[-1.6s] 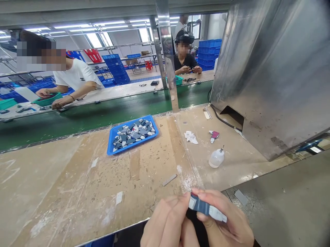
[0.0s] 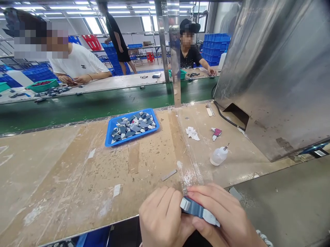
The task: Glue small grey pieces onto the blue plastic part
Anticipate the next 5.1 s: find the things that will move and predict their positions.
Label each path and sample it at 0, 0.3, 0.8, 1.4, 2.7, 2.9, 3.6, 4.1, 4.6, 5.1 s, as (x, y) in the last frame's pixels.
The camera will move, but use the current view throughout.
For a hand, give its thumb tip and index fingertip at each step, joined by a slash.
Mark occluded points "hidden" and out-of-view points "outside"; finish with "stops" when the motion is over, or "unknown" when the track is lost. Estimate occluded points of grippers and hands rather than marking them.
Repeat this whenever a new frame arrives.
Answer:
blue plastic part with grey ends and maroon side: (199, 211) (207, 220) (207, 200) (205, 209) outside outside (204, 202) (202, 218) (208, 239) (204, 193)
left hand: (191, 202)/(183, 213) (199, 212)/(189, 221) (211, 202)/(194, 204) (188, 196)/(189, 208) (209, 246)/(204, 246) (208, 237)/(204, 240) (187, 190)/(189, 215) (184, 200)/(188, 227) unknown
right hand: (197, 219)/(190, 200) (201, 230)/(191, 206) (201, 204)/(193, 190) (197, 211)/(193, 197) unknown

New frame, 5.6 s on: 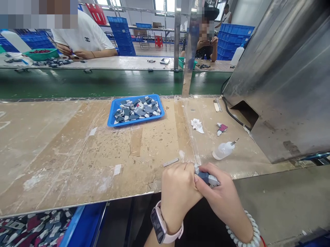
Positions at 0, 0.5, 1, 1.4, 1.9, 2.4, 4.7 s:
blue plastic part with grey ends and maroon side: (206, 178) (206, 177) (211, 182) (212, 200) (214, 200) (219, 198) hidden
left hand: (190, 178)/(192, 183) (197, 177)/(192, 185) (202, 178)/(194, 189) (200, 186)/(197, 200) (200, 179)/(199, 191) (218, 225)/(213, 193) unknown
right hand: (195, 176)/(196, 180) (194, 176)/(198, 181) (199, 178)/(202, 184) (199, 196)/(198, 191) (200, 200)/(205, 189) (210, 204)/(216, 192) (219, 127)/(216, 125)

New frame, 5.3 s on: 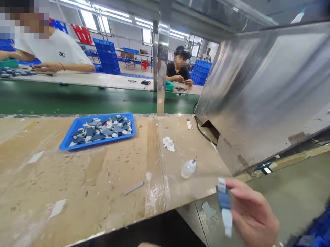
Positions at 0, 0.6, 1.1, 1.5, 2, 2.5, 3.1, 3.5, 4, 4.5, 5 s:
blue plastic part with grey ends and maroon side: (224, 203) outside outside outside (136, 222) (138, 197) (140, 187) (141, 188) stops
clear glue bottle with needle tip: (188, 169) (188, 169) (188, 169) (188, 169) (188, 169) (189, 170) (190, 174) (173, 174) (184, 173) (167, 185) (165, 185)
right hand: (225, 205)/(232, 192) (171, 242)/(165, 228) outside outside (184, 205)/(184, 216) (183, 174)/(192, 158) (184, 183)/(193, 173) (174, 179)/(177, 170) (181, 178)/(183, 171) (161, 193)/(165, 184) (162, 192)/(164, 184)

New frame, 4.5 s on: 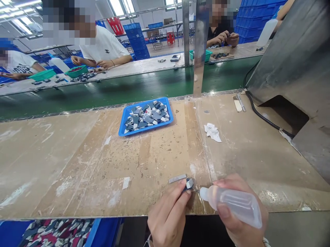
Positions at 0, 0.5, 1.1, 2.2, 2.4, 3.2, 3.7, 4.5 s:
blue plastic part with grey ends and maroon side: (189, 185) (189, 185) (188, 185) (197, 191) (196, 190) (194, 187) (193, 187) (194, 205)
clear glue bottle with needle tip: (233, 204) (228, 199) (242, 202) (251, 201) (246, 199) (236, 192) (242, 194) (260, 170)
left hand: (182, 195)/(190, 195) (182, 196)/(190, 195) (182, 195)/(190, 195) (193, 198)/(197, 200) (192, 197)/(195, 201) (189, 190)/(192, 200) (188, 188)/(191, 201) (187, 214)/(193, 199)
right hand: (217, 201)/(220, 189) (216, 196)/(217, 185) (232, 193)/(228, 184) (229, 192)/(232, 188) (223, 192)/(228, 188) (215, 188)/(217, 181) (226, 189)/(225, 178) (247, 175)/(270, 164)

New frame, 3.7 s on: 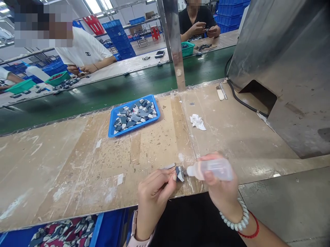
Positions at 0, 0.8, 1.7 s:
blue plastic part with grey ends and maroon side: (179, 173) (177, 186) outside
clear glue bottle with needle tip: (212, 169) (235, 150) (231, 160)
left hand: (174, 175)/(177, 185) (171, 195)/(177, 182) outside/(226, 238)
right hand: (202, 169)/(203, 161) (225, 156)/(245, 143) outside/(213, 239)

